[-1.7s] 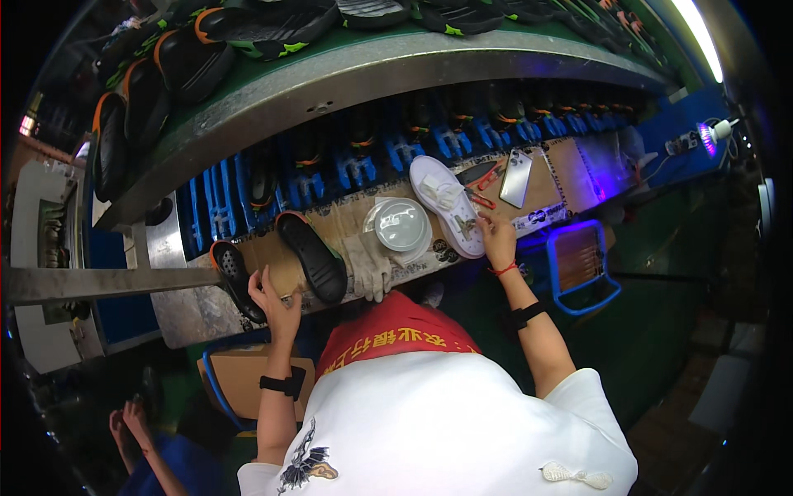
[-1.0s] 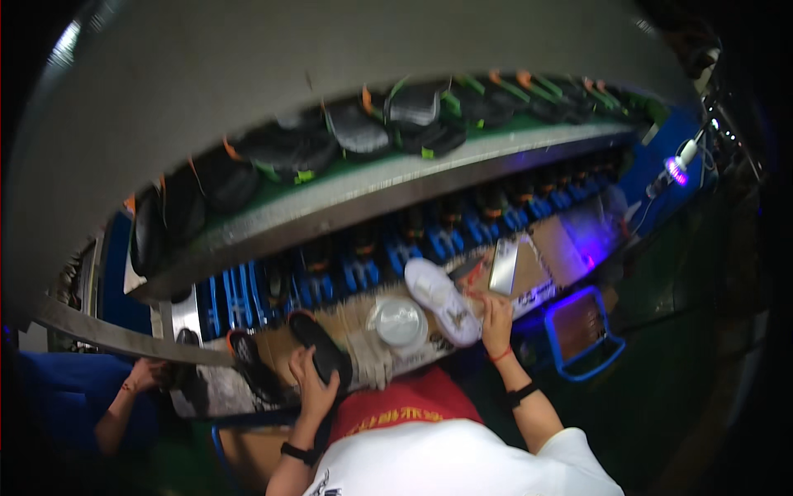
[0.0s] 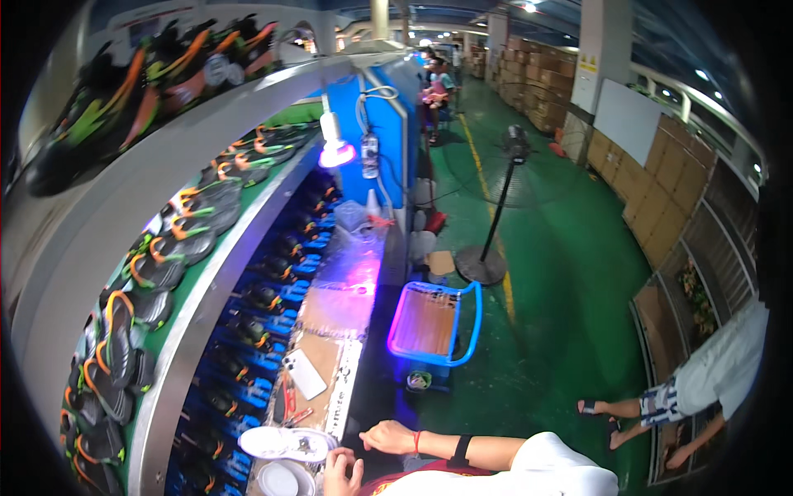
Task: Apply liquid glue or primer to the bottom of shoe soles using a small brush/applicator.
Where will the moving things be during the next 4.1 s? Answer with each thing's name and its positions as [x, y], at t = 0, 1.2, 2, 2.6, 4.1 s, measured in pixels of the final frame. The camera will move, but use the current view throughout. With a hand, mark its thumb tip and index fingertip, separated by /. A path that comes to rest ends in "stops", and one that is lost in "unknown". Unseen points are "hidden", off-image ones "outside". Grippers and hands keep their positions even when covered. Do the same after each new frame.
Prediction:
left hand: [360, 461]/[352, 457] [381, 426]/[381, 411] [375, 441]/[373, 427] [383, 441]/[382, 427] [332, 469]/[329, 459]
right hand: [362, 437]/[371, 446] [361, 435]/[366, 436] [355, 436]/[359, 439] [367, 452]/[366, 451] [361, 478]/[362, 479]

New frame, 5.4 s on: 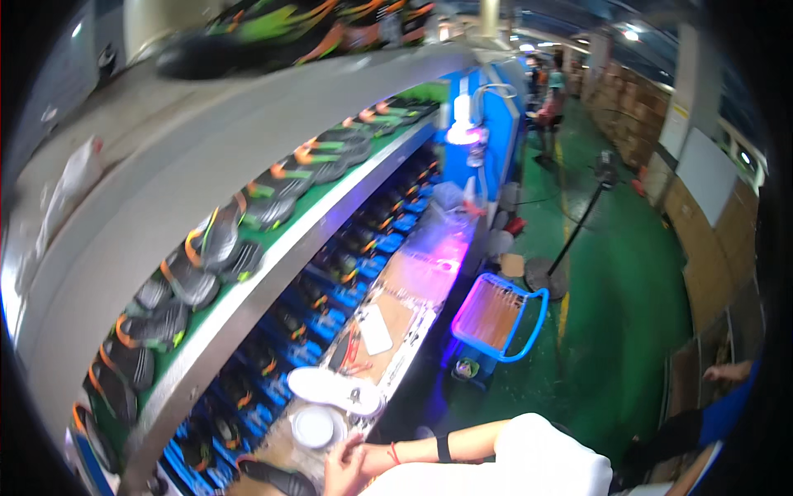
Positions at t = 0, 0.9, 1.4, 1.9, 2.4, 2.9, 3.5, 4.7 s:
black sole with orange and green trim: [95, 436] [95, 436] [95, 436] [95, 436] [103, 426] [115, 402] stops
left hand: [362, 449]/[358, 434] [356, 455]/[350, 440] [336, 455]/[312, 438] [158, 457]/[127, 480] [125, 436]/[92, 462] [131, 412]/[99, 439] [212, 469]/[167, 488] [114, 467]/[111, 452]
right hand: [355, 470]/[340, 465] [354, 474]/[344, 475] [324, 409]/[321, 408] [301, 369]/[304, 370] [309, 388]/[309, 388] [265, 272]/[267, 253] [232, 239]/[258, 190] [112, 454]/[98, 415]

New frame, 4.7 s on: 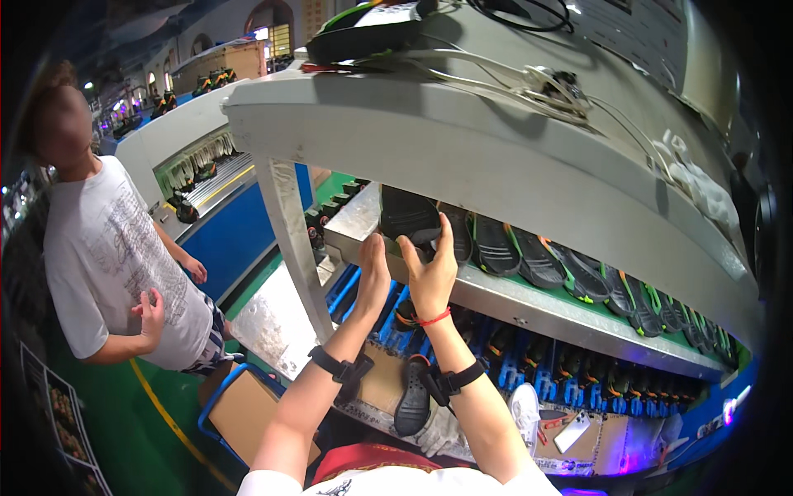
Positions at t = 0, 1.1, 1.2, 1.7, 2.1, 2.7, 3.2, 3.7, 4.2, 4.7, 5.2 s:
left hand: [383, 239]/[386, 227] [407, 322]/[367, 276] [396, 371]/[364, 327] [349, 412]/[316, 378] [329, 414]/[295, 384] [317, 406]/[281, 379] [330, 405]/[298, 370] [393, 284]/[361, 237] [441, 246]/[404, 206] [391, 416]/[389, 415] [392, 404]/[398, 409]
right hand: [409, 240]/[449, 218] [505, 297]/[515, 271] [523, 268]/[534, 245] [517, 205]/[523, 192] [466, 165]/[473, 153] outside/[415, 0] [457, 204]/[463, 198] [458, 226]/[471, 200] [481, 259]/[515, 219] [458, 422]/[469, 398] [442, 458]/[446, 448]

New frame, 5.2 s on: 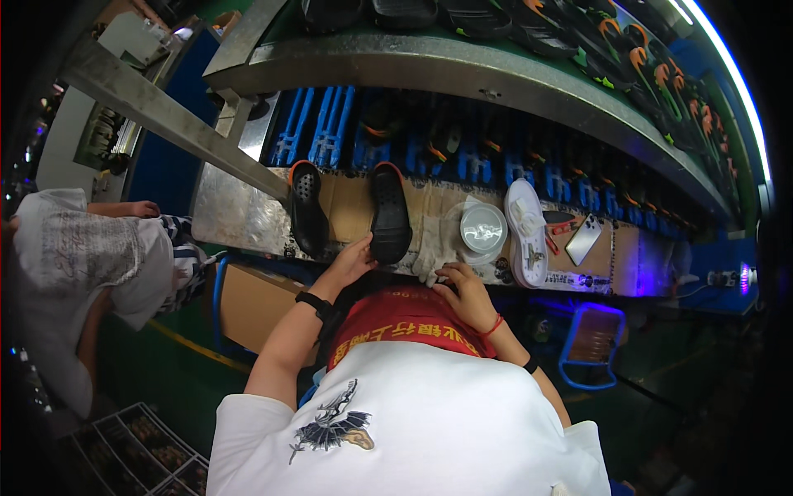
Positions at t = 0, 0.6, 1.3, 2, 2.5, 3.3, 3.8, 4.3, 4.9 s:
black shoe sole with orange heel: [389, 213] [377, 208] outside hidden hidden hidden hidden hidden hidden
black shoe sole with orange heel: [307, 208] [307, 208] [307, 208] [307, 208] [307, 208] [301, 195] [296, 90] hidden hidden
left hand: [368, 234]/[378, 238] [353, 220]/[381, 220] outside outside [286, 237]/[293, 243] [289, 227]/[298, 222] [244, 173]/[268, 148] [236, 65]/[251, 49] [480, 239]/[483, 247]
right hand: [437, 289]/[439, 274] [435, 289]/[437, 278] [439, 280]/[442, 270] [445, 280]/[448, 269] [436, 292]/[439, 281] [436, 289]/[437, 277] [439, 285]/[441, 277] [441, 287]/[445, 279] [438, 305]/[444, 298]

